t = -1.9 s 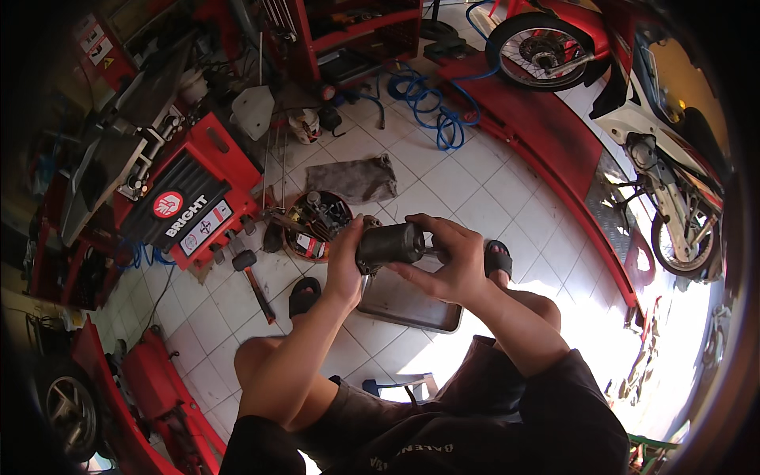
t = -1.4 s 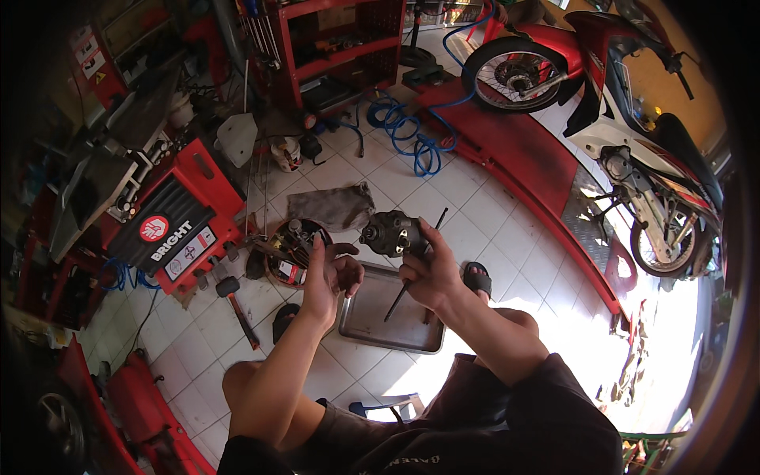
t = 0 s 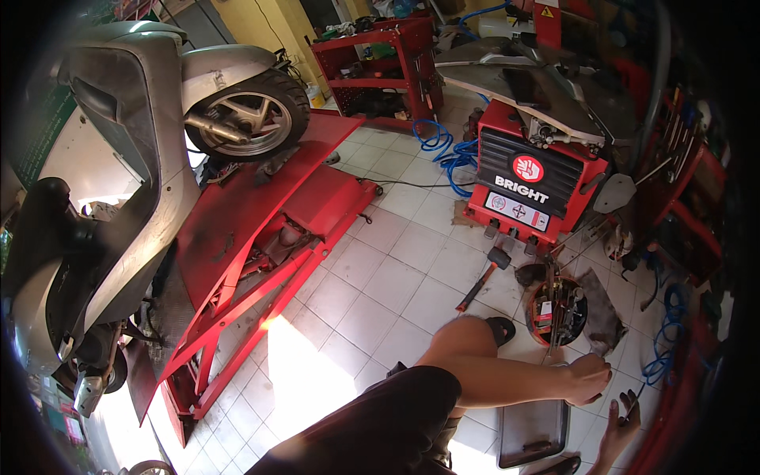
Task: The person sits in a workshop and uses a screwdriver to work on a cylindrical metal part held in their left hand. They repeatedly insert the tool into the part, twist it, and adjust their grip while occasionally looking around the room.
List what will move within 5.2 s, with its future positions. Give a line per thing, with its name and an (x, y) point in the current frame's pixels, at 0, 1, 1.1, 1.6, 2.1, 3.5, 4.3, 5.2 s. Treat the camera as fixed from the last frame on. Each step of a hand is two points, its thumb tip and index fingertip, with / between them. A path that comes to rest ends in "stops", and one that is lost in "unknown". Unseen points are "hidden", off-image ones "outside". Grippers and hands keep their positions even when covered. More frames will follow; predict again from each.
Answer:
dark cylindrical metal starter motor: (590, 387) (569, 422) (570, 423) (568, 423) (568, 422) (561, 424) (560, 419) (580, 408)
long black screwdriver shaft: (634, 401) (622, 404) (623, 404) (623, 405) (622, 402) (617, 409) (610, 414) (623, 427)
left hand: (593, 395)/(592, 380) (569, 428)/(568, 415) (570, 428)/(570, 416) (569, 427)/(569, 416) (569, 427)/(568, 414) (561, 427)/(563, 418) (557, 428)/(564, 413) (587, 416)/(590, 397)
right hand: (616, 402)/(632, 389) (610, 406)/(620, 398) (611, 406)/(621, 399) (611, 409)/(620, 401) (611, 407)/(620, 399) (604, 410)/(611, 408) (608, 411)/(603, 418) (619, 412)/(619, 417)

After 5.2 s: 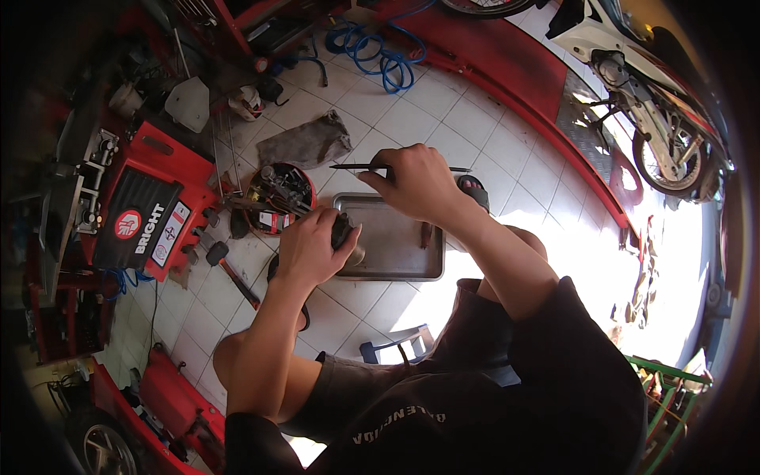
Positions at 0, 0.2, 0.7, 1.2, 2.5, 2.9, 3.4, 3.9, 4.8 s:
dark cylindrical metal starter motor: (343, 236) (330, 222) (304, 202) (292, 203) (222, 209) (250, 178) (232, 200) (257, 203) (290, 209)
long black screwdriver shaft: (399, 167) (374, 174) (356, 209) (351, 183) (365, 223) (360, 216) (345, 197) (352, 200) (353, 248)
left hand: (357, 227)/(336, 219) (317, 194)/(318, 204) (271, 187)/(295, 193) (259, 193)/(285, 187) (200, 213)/(211, 191) (226, 184)/(249, 174) (190, 201)/(230, 180) (222, 198)/(264, 184) (258, 202)/(294, 193)
right hand: (368, 179)/(382, 172) (356, 178)/(369, 174) (325, 239)/(337, 187) (328, 214)/(344, 204) (363, 240)/(367, 233) (368, 202)/(369, 195) (313, 229)/(317, 218) (313, 233)/(314, 218) (326, 242)/(320, 227)

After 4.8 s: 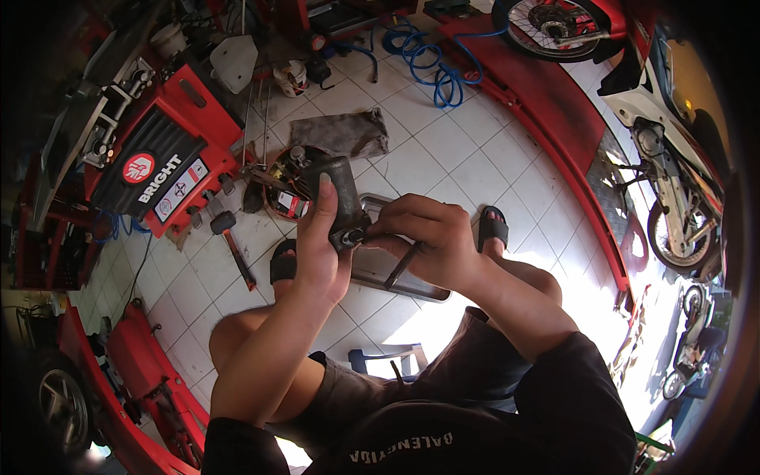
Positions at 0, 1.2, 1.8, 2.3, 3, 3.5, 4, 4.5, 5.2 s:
dark cylindrical metal starter motor: (340, 201) (352, 203) (360, 206) (362, 207) (362, 208) (360, 206) (340, 189) (325, 179) (329, 188)
long black screwdriver shaft: (406, 260) (420, 264) (419, 263) (428, 254) (428, 263) (407, 242) (473, 169) (476, 220) (464, 225)
left hand: (308, 184)/(347, 185) (369, 218)/(375, 200) (374, 225)/(379, 207) (376, 223)/(384, 210) (374, 224)/(382, 215) (366, 220)/(380, 205) (351, 197)/(359, 195) (341, 182)/(341, 186) (355, 190)/(348, 193)
right hand: (376, 247)/(377, 230) (387, 252)/(385, 236) (403, 253)/(394, 238) (393, 260)/(394, 240) (391, 262)/(395, 241) (383, 258)/(392, 230) (446, 185)/(435, 170) (455, 222)/(437, 213) (433, 226)/(428, 213)

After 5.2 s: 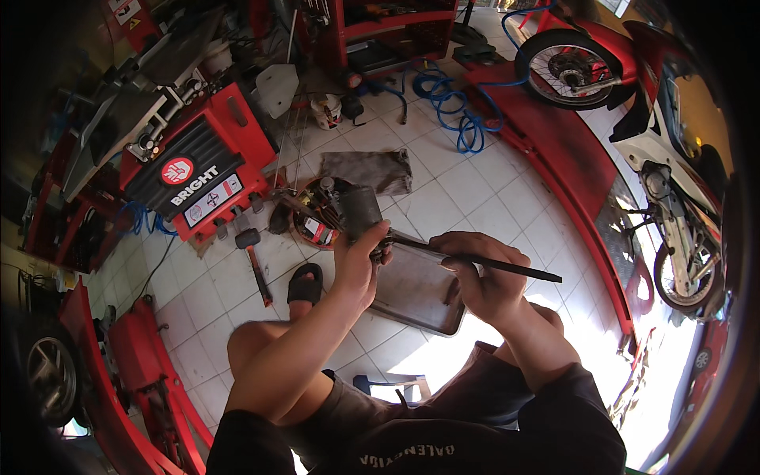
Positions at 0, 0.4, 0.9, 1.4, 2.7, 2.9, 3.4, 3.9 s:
dark cylindrical metal starter motor: (362, 218) (382, 227) (380, 236) (388, 241) (416, 235) (406, 237) (404, 234) (407, 241)
long black screwdriver shaft: (475, 258) (471, 249) (448, 233) (452, 228) (483, 247) (468, 235) (475, 243) (477, 234)
left hand: (384, 223)/(378, 225) (405, 233)/(397, 239) (394, 242)/(392, 242) (399, 246)/(401, 249) (422, 236)/(419, 248) (423, 239)/(418, 248) (422, 238)/(416, 247) (424, 242)/(421, 252)
right hand: (449, 258)/(446, 246) (447, 249)/(443, 229) (428, 253)/(427, 237) (434, 251)/(436, 237) (459, 247)/(442, 229) (456, 243)/(444, 243) (455, 251)/(441, 249) (455, 247)/(446, 245)

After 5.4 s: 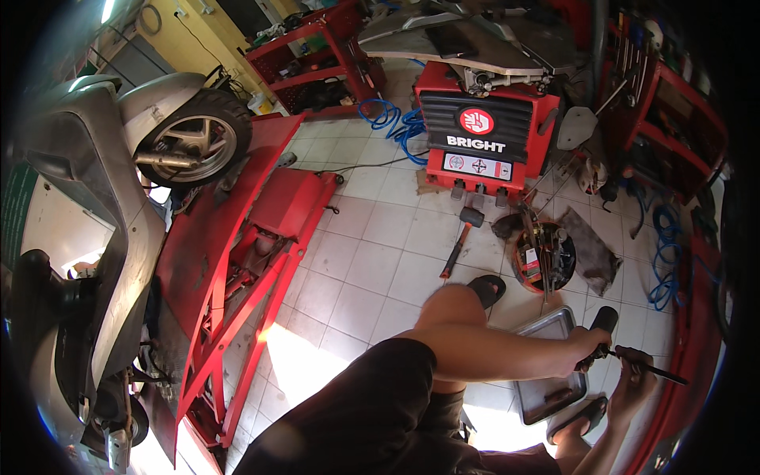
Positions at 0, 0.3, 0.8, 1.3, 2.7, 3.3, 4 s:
dark cylindrical metal starter motor: (600, 331) (600, 328) (596, 325) (588, 317) (576, 272) (590, 280) (595, 270)
left hand: (610, 338)/(600, 348) (609, 337)/(600, 347) (607, 334)/(596, 345) (597, 321)/(593, 328) (590, 278)/(586, 296) (604, 286)/(600, 301) (608, 269)/(606, 285)
right hand: (627, 359)/(627, 355) (633, 352)/(632, 349) (629, 351)/(628, 346) (628, 344)/(632, 337) (555, 346)/(559, 343) (567, 329)/(571, 325) (591, 321)/(595, 315)

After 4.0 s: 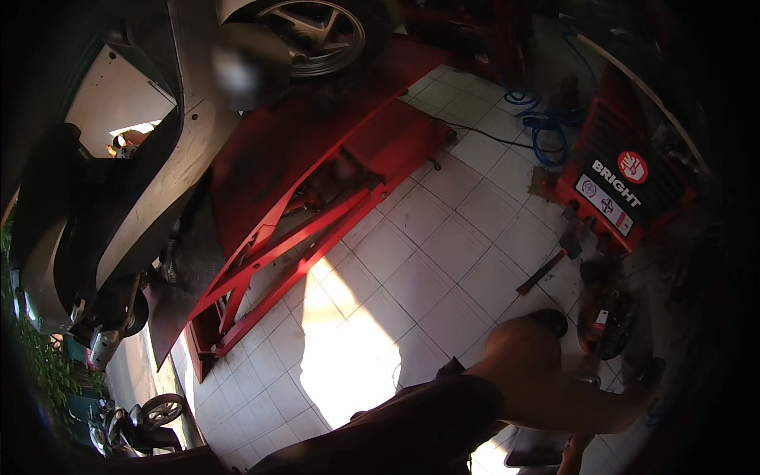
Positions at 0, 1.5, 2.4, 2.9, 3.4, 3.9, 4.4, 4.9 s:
dark cylindrical metal starter motor: (650, 378) (646, 400) (646, 408) (649, 407) (648, 408) (651, 403) (651, 408) (650, 413)
left hand: (659, 385)/(648, 395) (650, 402)/(646, 406) (656, 409)/(642, 414) (657, 414)/(640, 418) (658, 410)/(642, 415) (658, 411)/(642, 419) (657, 406)/(645, 415) (657, 415)/(647, 416)
right hand: (614, 411)/(618, 406) (629, 438)/(640, 432) (627, 437)/(637, 431) (630, 441)/(636, 438) (634, 439)/(635, 435) (633, 440)/(639, 437) stops

